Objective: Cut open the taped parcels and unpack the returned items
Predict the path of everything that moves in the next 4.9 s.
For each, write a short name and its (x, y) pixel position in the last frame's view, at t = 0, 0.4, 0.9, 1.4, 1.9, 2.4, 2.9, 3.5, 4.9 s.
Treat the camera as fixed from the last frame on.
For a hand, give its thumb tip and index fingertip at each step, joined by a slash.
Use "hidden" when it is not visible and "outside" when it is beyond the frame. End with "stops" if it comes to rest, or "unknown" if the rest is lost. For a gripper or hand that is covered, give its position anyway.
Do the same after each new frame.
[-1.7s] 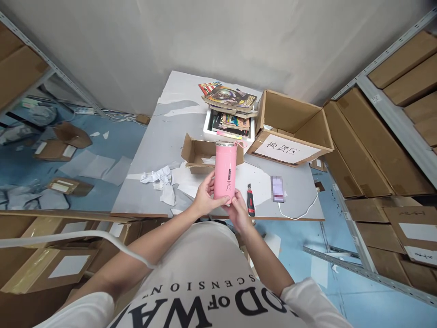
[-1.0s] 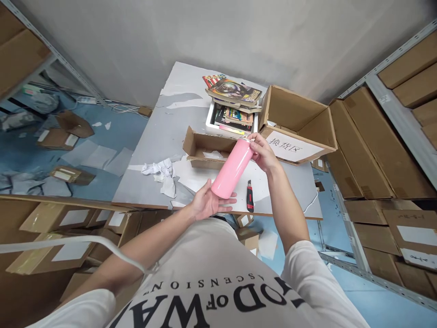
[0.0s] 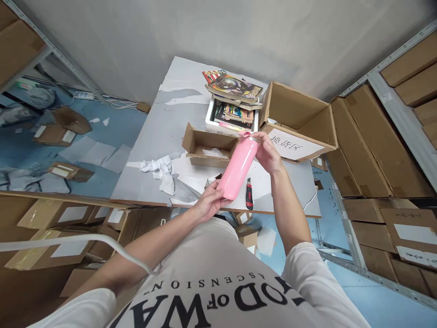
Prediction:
pink thermos bottle: (238, 167) (234, 168) (241, 164) (228, 178) (215, 182) (212, 185) (212, 186) hidden hidden
small green product box: hidden hidden (215, 186) (213, 185) (210, 187) (211, 189) (214, 186) (210, 185) (285, 126)
left hand: (224, 189)/(226, 182) (231, 199)/(217, 181) (219, 200)/(204, 171) (220, 196)/(212, 172) (217, 196)/(213, 171) (216, 197)/(213, 171) (214, 198)/(209, 179) (212, 189)/(211, 176) (197, 211)/(191, 204)
right hand: (264, 142)/(251, 139) (246, 153)/(250, 144) (257, 162)/(268, 152) (233, 188)/(243, 176) (218, 193)/(221, 179) (211, 195)/(211, 186) (220, 198)/(228, 177) (211, 190)/(209, 180) (282, 122)/(293, 123)

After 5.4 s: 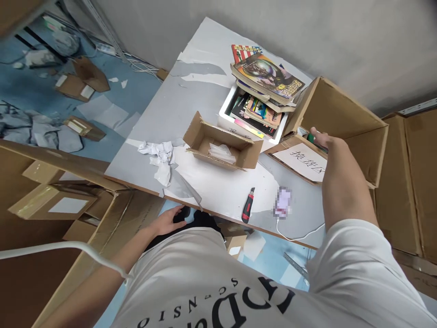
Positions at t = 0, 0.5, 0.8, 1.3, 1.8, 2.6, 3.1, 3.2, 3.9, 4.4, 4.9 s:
opened cardboard shipping box: (223, 148) (223, 148) (223, 148) (218, 164) (215, 175) (211, 191) (213, 179) stops
red and black utility knife: (248, 206) (248, 206) (248, 206) (248, 206) (248, 206) (248, 206) (248, 206) (249, 203) (256, 184) (207, 175) (239, 193)
left hand: (186, 222)/(185, 208) (172, 213)/(172, 202) (170, 180)/(170, 173) (188, 167)/(190, 158) (183, 174)/(188, 169) (185, 196)/(183, 181) (199, 181)/(193, 172) (200, 177)/(194, 170) (198, 190)/(203, 183) stops

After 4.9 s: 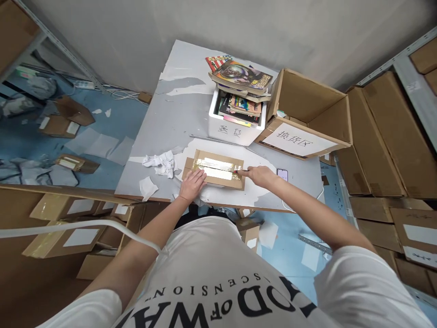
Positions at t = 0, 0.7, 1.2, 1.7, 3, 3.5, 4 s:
opened cardboard shipping box: (217, 169) (217, 169) (217, 169) (219, 171) (218, 174) (249, 205) (262, 265)
red and black utility knife: (242, 173) (279, 179) (259, 188) stops
crumpled white packing paper: (160, 163) (160, 163) (160, 163) (160, 163) (179, 166) (219, 179) (253, 224)
left hand: (206, 182)/(208, 176) (207, 184)/(208, 176) (206, 187)/(209, 176) (163, 186)/(144, 183) (179, 170)/(176, 170) (221, 186)/(222, 182) (255, 234)/(251, 233)
right hand: (252, 176)/(237, 172) (287, 192)/(283, 176) (258, 198)/(261, 191) (235, 180)/(240, 171) (233, 182)/(240, 174) (270, 236)/(272, 223) (268, 298)/(269, 291)

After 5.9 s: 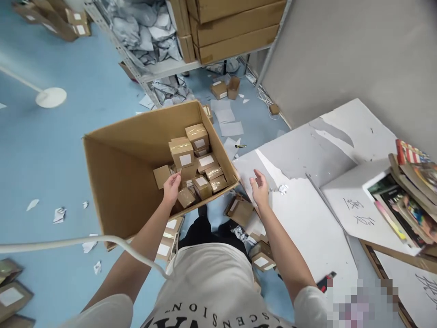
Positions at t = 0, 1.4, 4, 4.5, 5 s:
taped cardboard parcel with white labels: (182, 152) (177, 150) (209, 178) (314, 230) (338, 244)
left hand: (180, 176)/(180, 175) (160, 164)/(173, 163) (169, 175)/(192, 160) (285, 204)/(287, 189) (319, 218)/(314, 209)
right hand: (252, 179)/(254, 171) (177, 160)/(178, 148) (251, 207)/(249, 182) unknown

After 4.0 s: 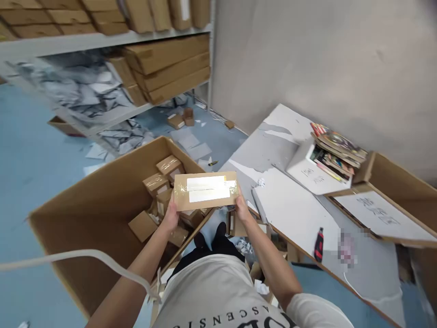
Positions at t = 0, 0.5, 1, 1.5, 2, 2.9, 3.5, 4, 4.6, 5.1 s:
taped cardboard parcel with white labels: (206, 190) (289, 196) (307, 201) (302, 203) (300, 202) (289, 203) stops
left hand: (171, 202)/(183, 186) (266, 187)/(264, 177) (292, 189)/(288, 186) (288, 195)/(282, 189) (283, 202)/(279, 195) (275, 192)/(269, 198) (270, 204)/(268, 201) (279, 188)/(271, 194) (273, 191)/(269, 193) (275, 191)/(269, 194)

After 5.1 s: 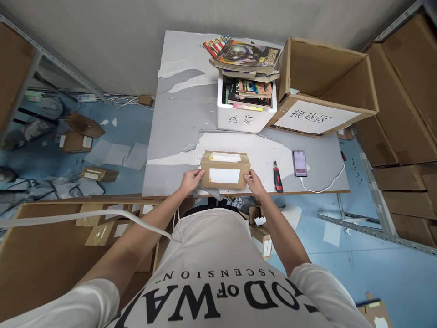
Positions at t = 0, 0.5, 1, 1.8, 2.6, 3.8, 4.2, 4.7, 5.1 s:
red and black utility knife: (277, 178) (277, 178) (277, 178) (277, 178) (276, 171) (224, 166) (251, 168) (272, 173) (260, 177)
left hand: (204, 171)/(205, 175) (207, 162)/(204, 171) unknown
right hand: (244, 176)/(244, 172) (243, 167)/(243, 171) (242, 187)/(244, 176) (245, 167)/(246, 172) (271, 179)/(280, 175) (234, 170)/(219, 165) (262, 171)/(245, 166) (280, 183)/(272, 171) (263, 183)/(264, 174)

